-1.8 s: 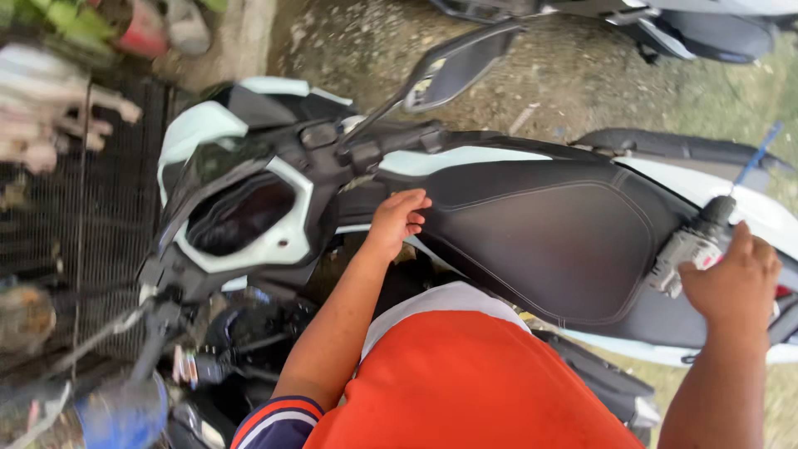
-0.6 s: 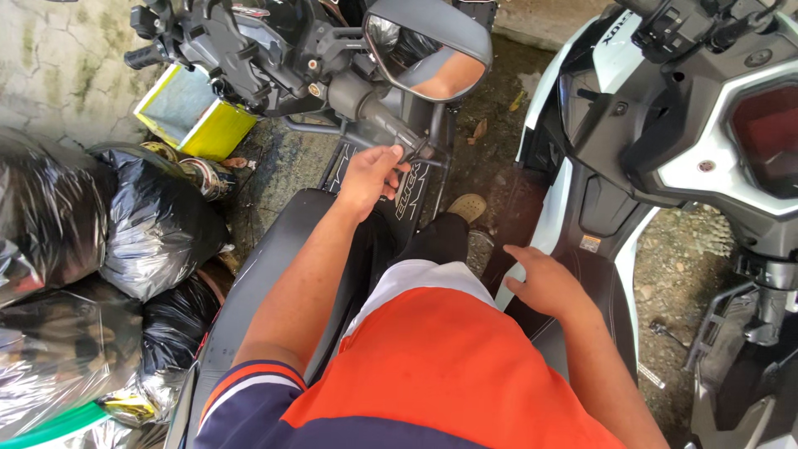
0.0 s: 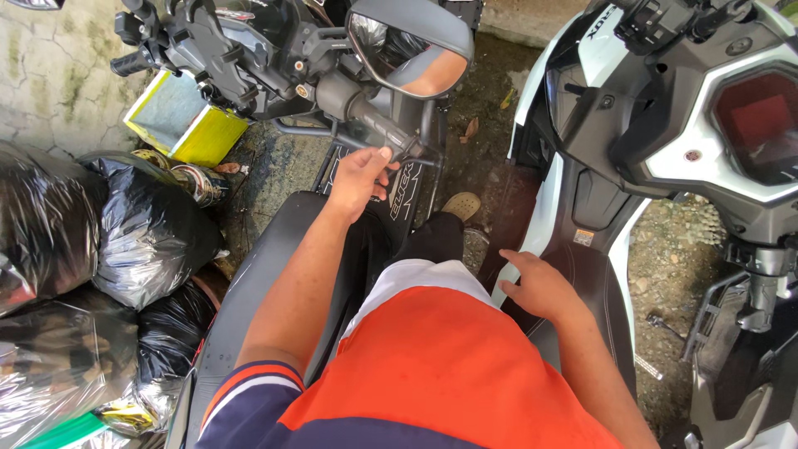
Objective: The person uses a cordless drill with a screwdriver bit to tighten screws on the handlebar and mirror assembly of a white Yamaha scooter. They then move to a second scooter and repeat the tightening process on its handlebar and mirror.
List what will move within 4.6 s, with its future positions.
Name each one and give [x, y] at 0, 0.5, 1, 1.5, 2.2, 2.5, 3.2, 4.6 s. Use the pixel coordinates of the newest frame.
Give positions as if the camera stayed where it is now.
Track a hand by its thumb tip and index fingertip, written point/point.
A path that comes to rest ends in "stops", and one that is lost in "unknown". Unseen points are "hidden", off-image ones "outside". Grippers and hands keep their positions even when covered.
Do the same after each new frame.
silver cordless drill with blue bit: hidden hidden hidden hidden hidden hidden outside [498, 288]
left hand: [388, 151]/[395, 164] [388, 144]/[391, 163] [398, 144]/[407, 151] [394, 144]/[407, 148] [376, 108]/[398, 125] [383, 110]/[399, 129] [500, 282]/[510, 267] [460, 306]/[479, 283]
right hand: [503, 285]/[505, 249] [494, 283]/[495, 249] [488, 284]/[489, 250] [492, 295]/[495, 259] [489, 299]/[493, 265] [490, 300]/[494, 267] [610, 421]/[659, 436] [598, 273]/[559, 265]

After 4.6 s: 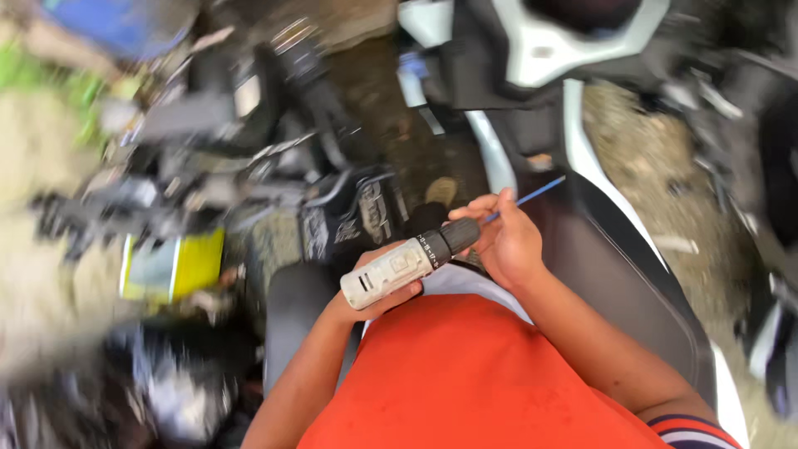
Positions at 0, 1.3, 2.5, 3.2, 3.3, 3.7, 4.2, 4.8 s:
silver cordless drill with blue bit: [401, 266] [236, 374] [252, 370] [267, 349] stops
left hand: [413, 291]/[418, 261] [310, 346]/[300, 334] [314, 351]/[295, 334] [316, 334]/[309, 320] [315, 335]/[308, 320] [316, 338]/[306, 321] [315, 338]/[305, 323] [317, 343]/[309, 328]
right hand: [512, 190]/[475, 204] [290, 221]/[283, 223] [301, 196]/[291, 199] [295, 190]/[292, 197] [294, 191]/[292, 197] [294, 192]/[292, 199] [295, 194]/[292, 200] [291, 184]/[290, 188]

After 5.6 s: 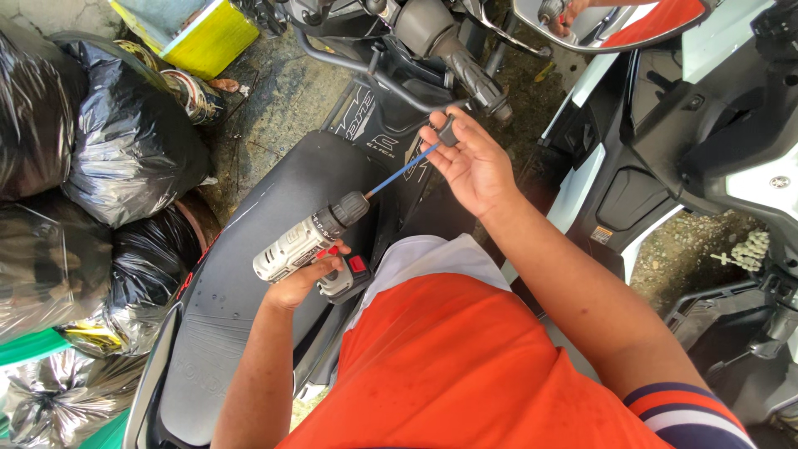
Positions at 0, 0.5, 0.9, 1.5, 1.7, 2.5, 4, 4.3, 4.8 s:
silver cordless drill with blue bit: [308, 241] [304, 237] [317, 222] [321, 219] [322, 217] [328, 215] [542, 334] [559, 371] [563, 381]
black plastic mount bracket: [448, 131] [434, 231] [425, 251] [437, 252] [444, 251] [476, 253] outside outside outside
small silver screw: hidden hidden [423, 241] [434, 245] [440, 245] [473, 246] hidden hidden hidden
left hand: [339, 264]/[336, 241] [312, 266]/[326, 248] [317, 250]/[336, 241] [322, 246]/[340, 241] [323, 245]/[342, 237] [328, 242]/[345, 235] [521, 349]/[519, 345] [543, 385]/[534, 376] [539, 386]/[526, 351]
right hand: [461, 125]/[452, 112] [422, 244]/[426, 195] [405, 263]/[411, 209] [416, 266]/[427, 209] [423, 270]/[433, 208] [453, 271]/[468, 211] outside outside outside

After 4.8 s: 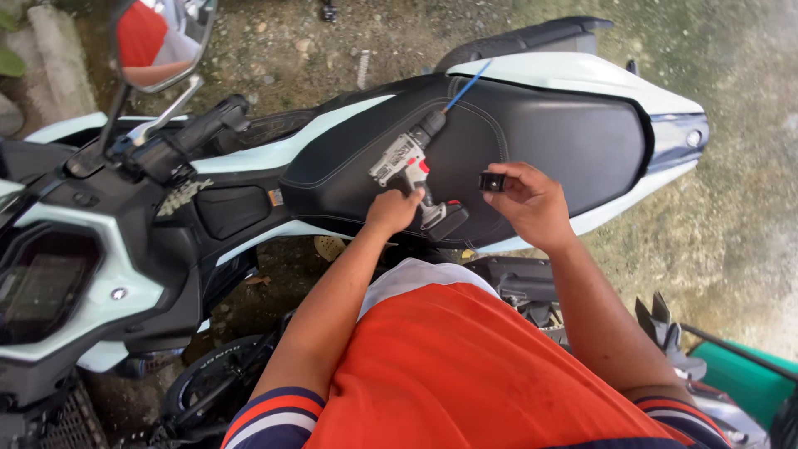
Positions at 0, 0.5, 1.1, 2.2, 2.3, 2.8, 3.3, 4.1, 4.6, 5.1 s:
black plastic mount bracket: [493, 182] [320, 211] [263, 261] [282, 360] [282, 370] [292, 385] [260, 413] outside outside outside
small silver screw: hidden hidden [273, 261] [294, 341] [297, 346] [296, 363] [300, 324] [263, 401] [271, 397] [283, 384]
left hand: [424, 187]/[406, 204] [319, 217]/[325, 209] [270, 267]/[278, 253] [292, 379]/[235, 414] [291, 387]/[224, 433] [309, 393]/[245, 445] [282, 417]/[250, 420] outside outside outside
right hand: [487, 194]/[487, 168] [323, 225]/[313, 202] [278, 267]/[262, 256] [296, 369]/[288, 328] [291, 366]/[289, 331] [293, 392]/[293, 347] [287, 322]/[307, 321] [244, 403]/[274, 392] [253, 400]/[282, 389] [265, 385]/[291, 379]

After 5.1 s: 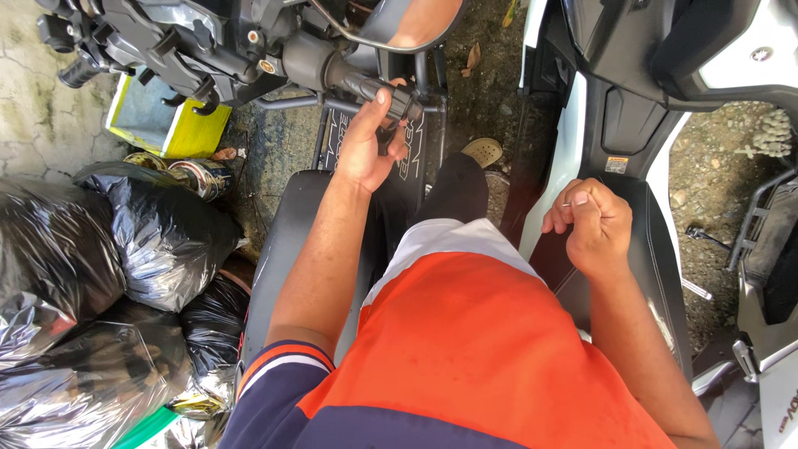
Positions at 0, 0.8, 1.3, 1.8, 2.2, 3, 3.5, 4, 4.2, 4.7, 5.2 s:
black plastic mount bracket: [385, 135] [399, 146] [517, 206] hidden hidden [561, 196] [557, 220] [560, 197] [558, 194] [577, 213] [596, 225]
black ring clamp: [401, 105] [415, 106] [548, 192] [603, 273] [601, 282] [588, 199] [579, 186] [590, 194] [586, 191] [601, 216] [602, 235]
small silver screw: [566, 205] [560, 203] [576, 208] [615, 264] [609, 276] [606, 235] [628, 228] [623, 227] [623, 225] [637, 231] hidden
left hand: [378, 93]/[399, 101] [410, 104]/[408, 126] [555, 227]/[546, 179] [616, 273]/[633, 263] [617, 285]/[638, 273] [596, 221]/[574, 165] [580, 184]/[602, 155] [604, 212]/[610, 170] [606, 220]/[609, 176] [625, 246]/[640, 210] [642, 247]/[666, 210]
right hand: [582, 190]/[566, 214] [574, 190]/[565, 214] [589, 210]/[564, 217] [632, 271]/[590, 269] [619, 288]/[584, 278] [595, 243]/[606, 229] [623, 230]/[648, 225] [626, 233]/[648, 229] [624, 226]/[647, 224] [640, 236]/[655, 231] [633, 235]/[617, 219]

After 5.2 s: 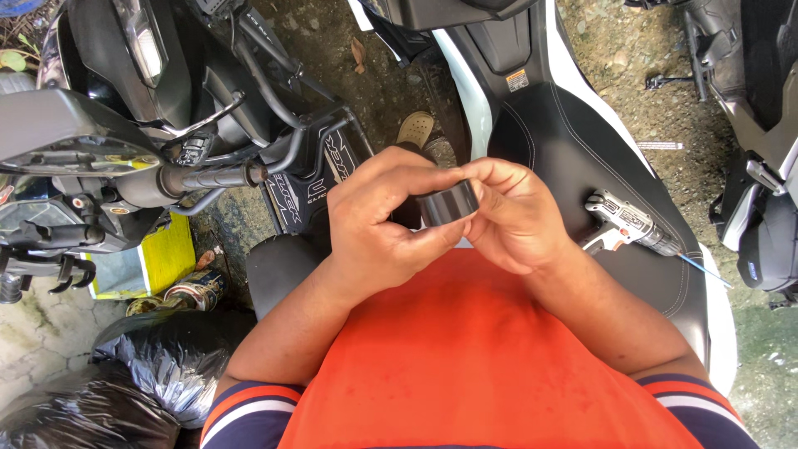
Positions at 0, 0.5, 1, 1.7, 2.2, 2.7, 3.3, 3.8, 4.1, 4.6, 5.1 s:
black plastic mount bracket: [407, 215] [415, 215] [428, 219] [420, 221] [427, 215] [417, 192] [434, 210] [429, 204] [417, 195] [401, 183] [349, 185]
black ring clamp: [448, 203] [461, 204] [476, 207] [426, 161] [423, 157] [442, 173] [480, 191] [475, 184] [433, 148] [419, 139] [384, 153]
small silver screw: hidden hidden hidden [463, 194] [465, 181] [470, 177] hidden hidden hidden hidden hidden
left hand: [464, 207]/[451, 171] [479, 207]/[463, 170] [491, 217]/[479, 176] [433, 187]/[461, 171] [435, 182]/[455, 161] [478, 198]/[465, 173] [496, 198]/[483, 165] [486, 198]/[475, 161] [462, 162]/[464, 156] [399, 141]/[419, 139] [344, 196]/[337, 153]
right hand: [480, 185]/[460, 177] [479, 200]/[460, 181] [489, 197]/[469, 214] [451, 192]/[467, 185] [453, 177]/[470, 170] [490, 155]/[494, 208] [491, 186]/[467, 182] [489, 175]/[464, 183] [470, 152]/[472, 154] [448, 151]/[445, 163] [405, 173]/[402, 177]

